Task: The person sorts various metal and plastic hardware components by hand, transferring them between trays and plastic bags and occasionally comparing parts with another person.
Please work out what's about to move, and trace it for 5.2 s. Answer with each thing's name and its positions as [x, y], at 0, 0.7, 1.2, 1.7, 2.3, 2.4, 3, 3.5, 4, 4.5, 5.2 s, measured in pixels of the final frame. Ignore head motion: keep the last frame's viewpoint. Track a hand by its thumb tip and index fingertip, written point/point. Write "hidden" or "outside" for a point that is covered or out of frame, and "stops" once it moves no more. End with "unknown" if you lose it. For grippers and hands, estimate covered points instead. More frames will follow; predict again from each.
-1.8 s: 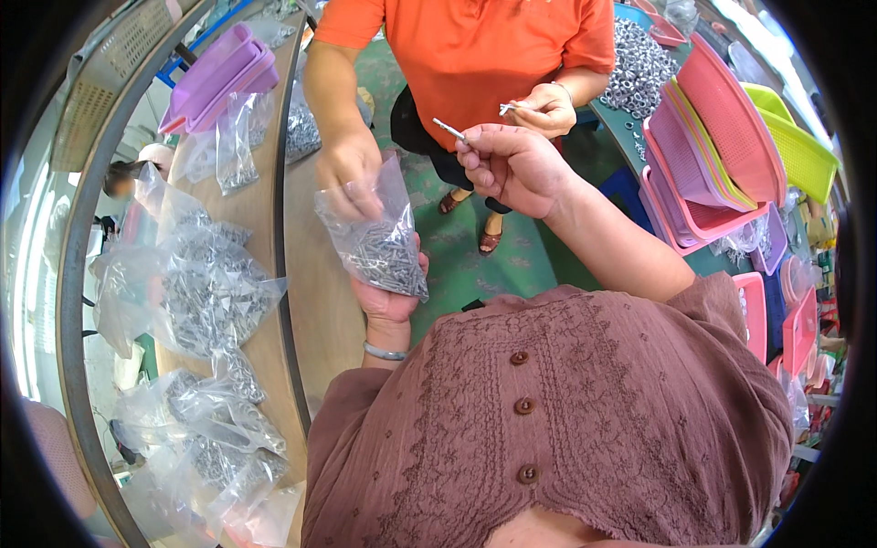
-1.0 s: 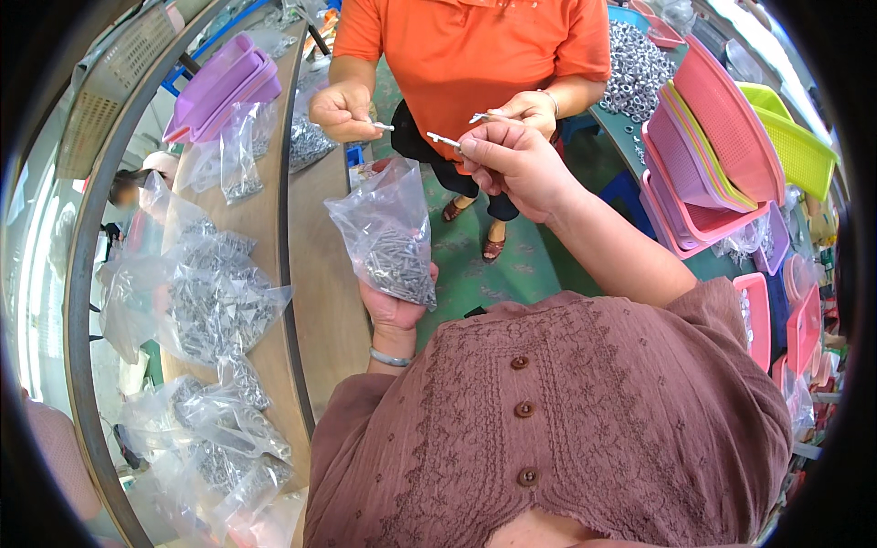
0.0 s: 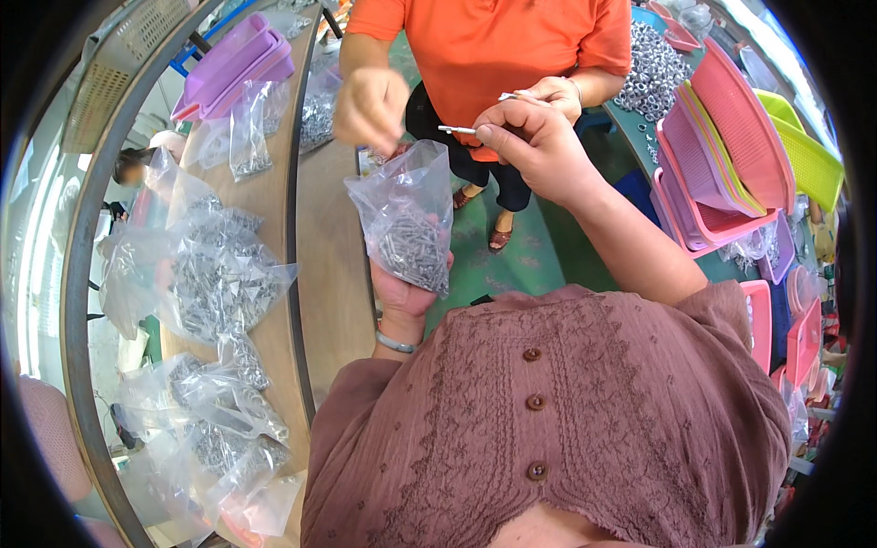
clear bag of metal pins: [407, 223] [401, 226] [388, 231] [397, 230] [392, 227] [397, 227] [400, 228] [389, 233] [380, 240] [378, 241] [347, 231]
small metal cross pin: [458, 130] hidden hidden hidden [550, 177] [552, 178] [549, 191] hidden hidden hidden hidden
left hand: [378, 236]/[410, 213] [372, 239]/[401, 215] [364, 248]/[394, 226] [369, 244]/[400, 225] [366, 245]/[398, 226] [367, 244]/[400, 223] [374, 242]/[406, 222] [362, 248]/[392, 226] [358, 257]/[384, 237] [355, 254]/[381, 234] [301, 252]/[339, 214]
right hand: [479, 133]/[477, 137] [458, 157]/[451, 160] [471, 159]/[458, 170] [546, 130]/[500, 143] [573, 145]/[530, 154] [574, 145]/[533, 156] [571, 155]/[532, 170] [516, 136]/[497, 148] [439, 121]/[434, 114] [455, 114]/[457, 116] [426, 216]/[426, 207]

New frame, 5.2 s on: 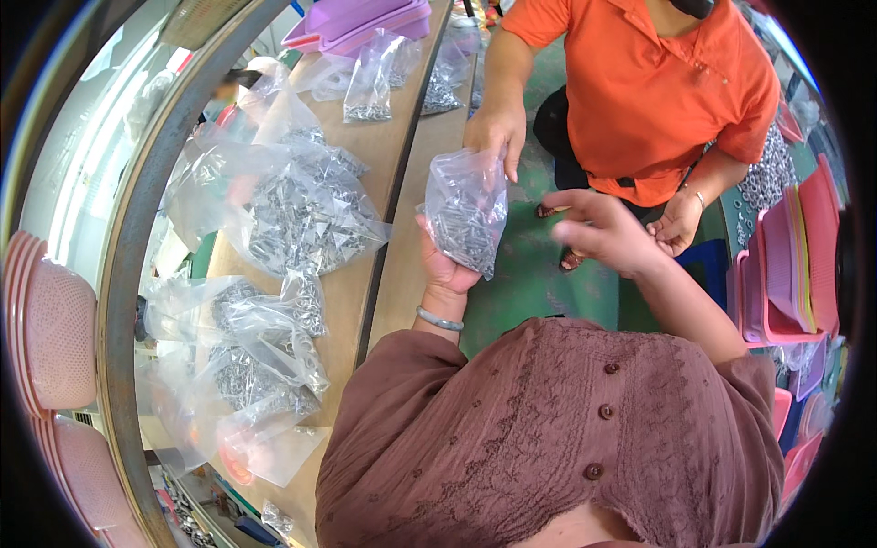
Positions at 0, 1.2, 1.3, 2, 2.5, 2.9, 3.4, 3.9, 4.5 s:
pink basket of metal discs: [780, 411] [780, 411] [780, 411] [780, 411] [780, 411] [735, 469] [732, 463] [715, 455] [719, 450]
left hand: [412, 215]/[460, 190] [444, 306]/[464, 304] [451, 309]/[470, 308] [738, 433]/[728, 444] [783, 412]/[778, 420] [771, 403]/[776, 398] [775, 393]/[782, 383] [749, 427]/[749, 420] [745, 425]/[745, 423]
right hand: [558, 227]/[554, 217] [485, 213]/[475, 214] [508, 245]/[497, 245] [751, 453]/[747, 447] [763, 483]/[764, 474] [716, 511]/[712, 511] [708, 510]/[715, 503] [717, 521]/[717, 520] [712, 524]/[719, 524]

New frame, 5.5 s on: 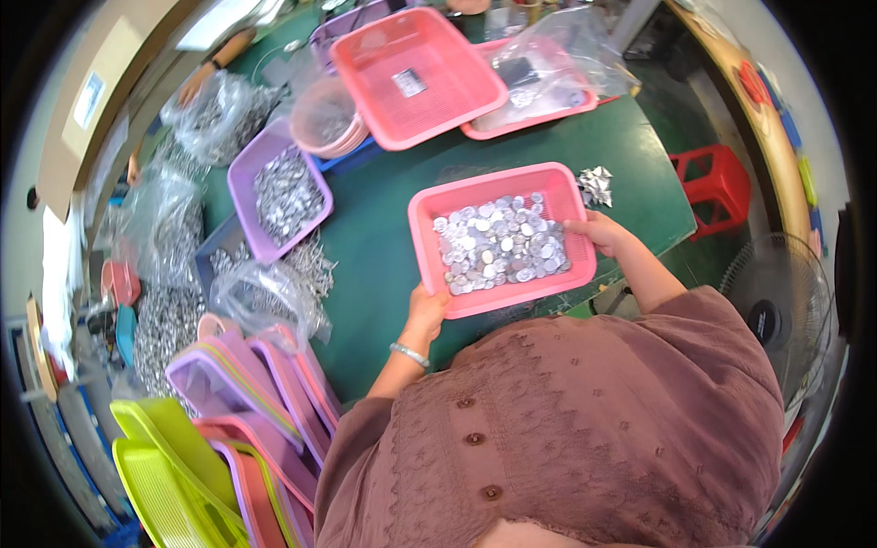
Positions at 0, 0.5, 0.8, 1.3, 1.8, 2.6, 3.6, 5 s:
pink basket of metal discs: [502, 238] [547, 210] [655, 195] [664, 170] stops
pink mesh basket with label: [415, 77] [415, 77] [415, 77] [415, 77] [414, 69] [492, 248] [514, 245] [491, 252]
bunch of triangular metal pieces: [595, 186] [595, 186] [595, 186] [595, 186] [595, 186] [583, 187] [552, 216] [475, 258]
small bunch of triangular metal pieces: hidden hidden hidden hidden hidden hidden [618, 197] [588, 195]
left hand: [450, 293]/[448, 271] [454, 225]/[458, 208] [489, 186]/[485, 182] [371, 129]/[381, 152] [389, 138]/[381, 126] [430, 342]/[428, 323] [466, 326]/[465, 312] [451, 339]/[446, 319]
right hand: [564, 227]/[561, 220] [601, 257]/[593, 233] [672, 266]/[669, 249] [670, 223]/[669, 216] [668, 259]/[661, 260] [573, 200]/[583, 168] [551, 225]/[549, 192] [586, 201]/[578, 192]

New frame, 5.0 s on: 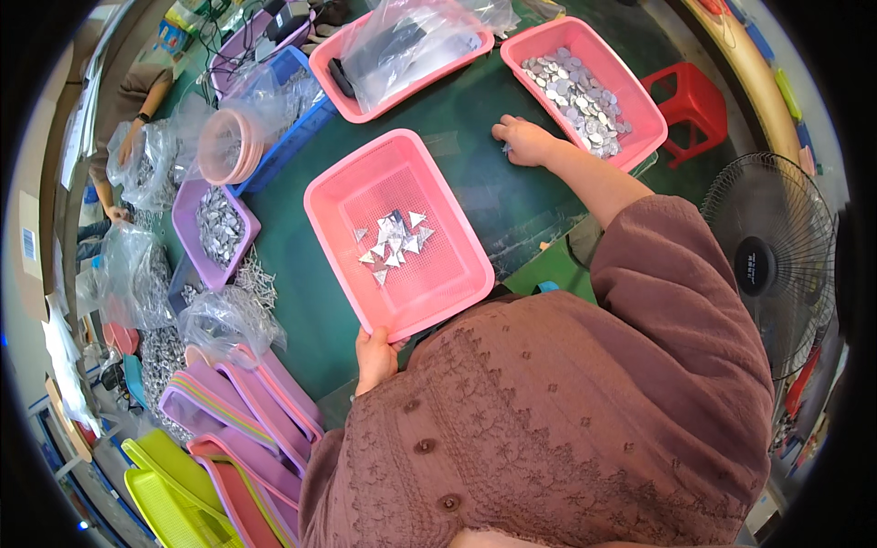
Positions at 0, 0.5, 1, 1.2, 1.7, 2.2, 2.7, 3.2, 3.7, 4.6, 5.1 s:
pink mesh basket with label: [397, 234] [400, 232] [400, 233] [400, 234] [400, 234] [401, 231] [394, 229] [334, 117] [299, 75] [290, 86] [290, 86]
bunch of triangular metal pieces: [393, 241] [396, 241] [395, 244] [394, 243] [395, 243] [397, 241] [391, 241] [334, 143] [302, 91] [289, 98] [289, 98]
small bunch of triangular metal pieces: [507, 144] [457, 152] hidden hidden hidden hidden hidden hidden hidden hidden hidden
clear bag of metal rings: [230, 323] [230, 323] [230, 323] [230, 323] [230, 323] [230, 323] [230, 323] [230, 323] [230, 323] [167, 348] [205, 364]
pile of metal cross pins: [256, 281] [256, 281] [256, 281] [256, 281] [256, 281] [256, 281] [256, 281] [256, 281] [256, 281] [256, 281] [282, 286]
left hand: [384, 327]/[379, 307] [389, 322]/[387, 306] [387, 324]/[381, 306] [385, 323]/[380, 306] [385, 323]/[381, 306] [388, 324]/[385, 308] [383, 321]/[381, 306] [320, 223]/[319, 208] [308, 261]/[311, 260] [201, 330]/[210, 336] [218, 404]/[215, 405]
right hand: [512, 150]/[501, 142] [461, 157]/[453, 148] [531, 166]/[525, 150] [529, 162]/[522, 155] [516, 164]/[509, 156] [501, 161]/[495, 151] [484, 158]/[480, 150] [408, 130]/[408, 78] [353, 67]/[360, 54] [280, 264]/[272, 267] [256, 297]/[245, 298]

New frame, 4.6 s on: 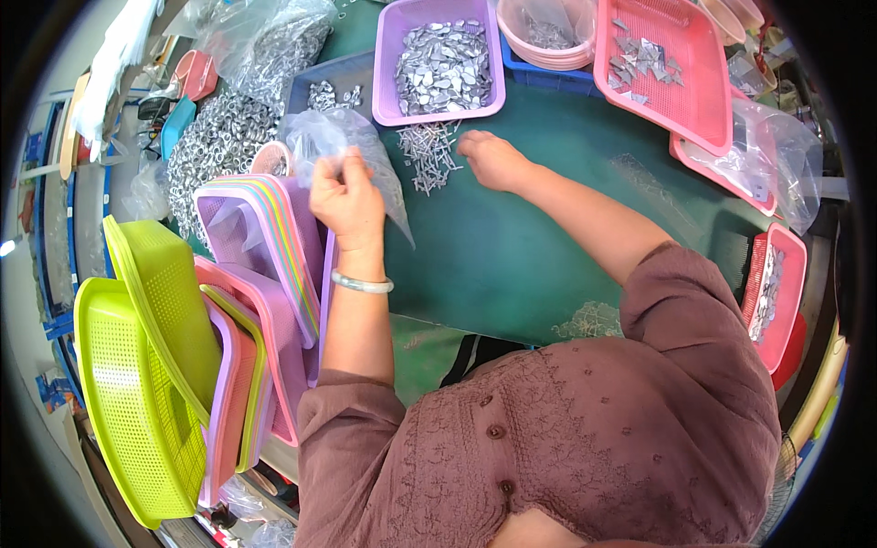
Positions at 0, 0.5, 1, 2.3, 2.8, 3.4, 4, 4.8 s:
clear bag of metal rings: [349, 162] [400, 248] [411, 325] [373, 374] [376, 359] [378, 326] [396, 334] [412, 436]
pile of metal cross pins: [429, 153] [447, 178] [471, 178] [548, 182] [557, 177] [577, 198] [585, 211] [585, 211]
left hand: [350, 152]/[354, 168] [343, 293]/[337, 292] [399, 414]/[361, 402] [349, 458]/[325, 452] [332, 447]/[303, 435] [313, 400]/[305, 395] [335, 410]/[333, 405] [356, 515]/[358, 517]
right hand: [475, 163]/[462, 156] [408, 162]/[393, 151] [467, 171]/[459, 157] [531, 254]/[523, 240] [532, 215]/[528, 201] [542, 217]/[541, 205] [772, 238]/[770, 234] [799, 229]/[806, 217]

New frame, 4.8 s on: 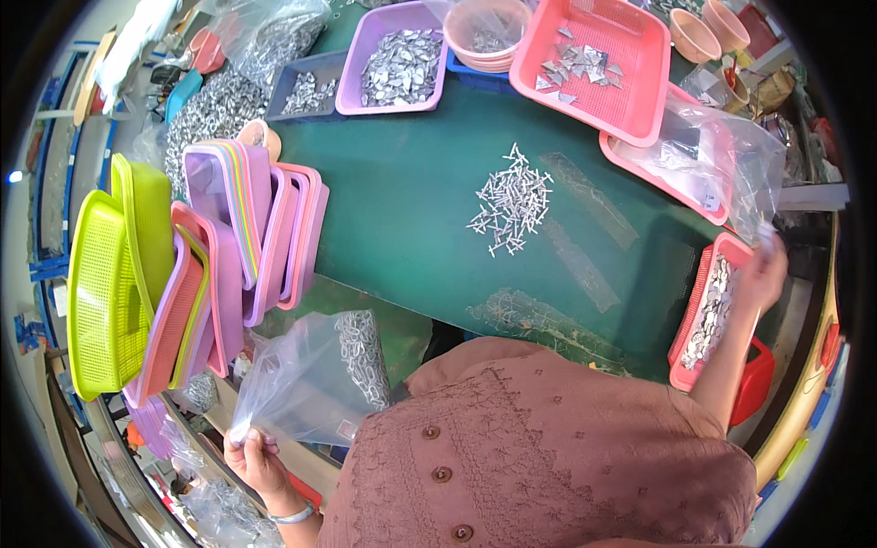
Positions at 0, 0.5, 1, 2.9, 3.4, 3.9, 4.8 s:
clear bag of metal rings: [315, 377] [322, 390] [314, 376] [363, 427] [353, 420] [355, 427] [317, 420]
small white wiping wad: [765, 233] [413, 125] [424, 104] [423, 111] [372, 148] [333, 257] [353, 251]
left hand: [249, 431]/[250, 434] [284, 425]/[285, 428] [291, 410]/[289, 413] [345, 470]/[345, 474] [337, 464]/[338, 469] [338, 467]/[336, 471] [308, 442]/[313, 445]
right hand: [750, 237]/[760, 226] [421, 129]/[421, 124] [431, 107]/[431, 105] [423, 128]/[423, 126] [382, 167]/[382, 166] [352, 256]/[351, 255] [371, 247]/[372, 248]

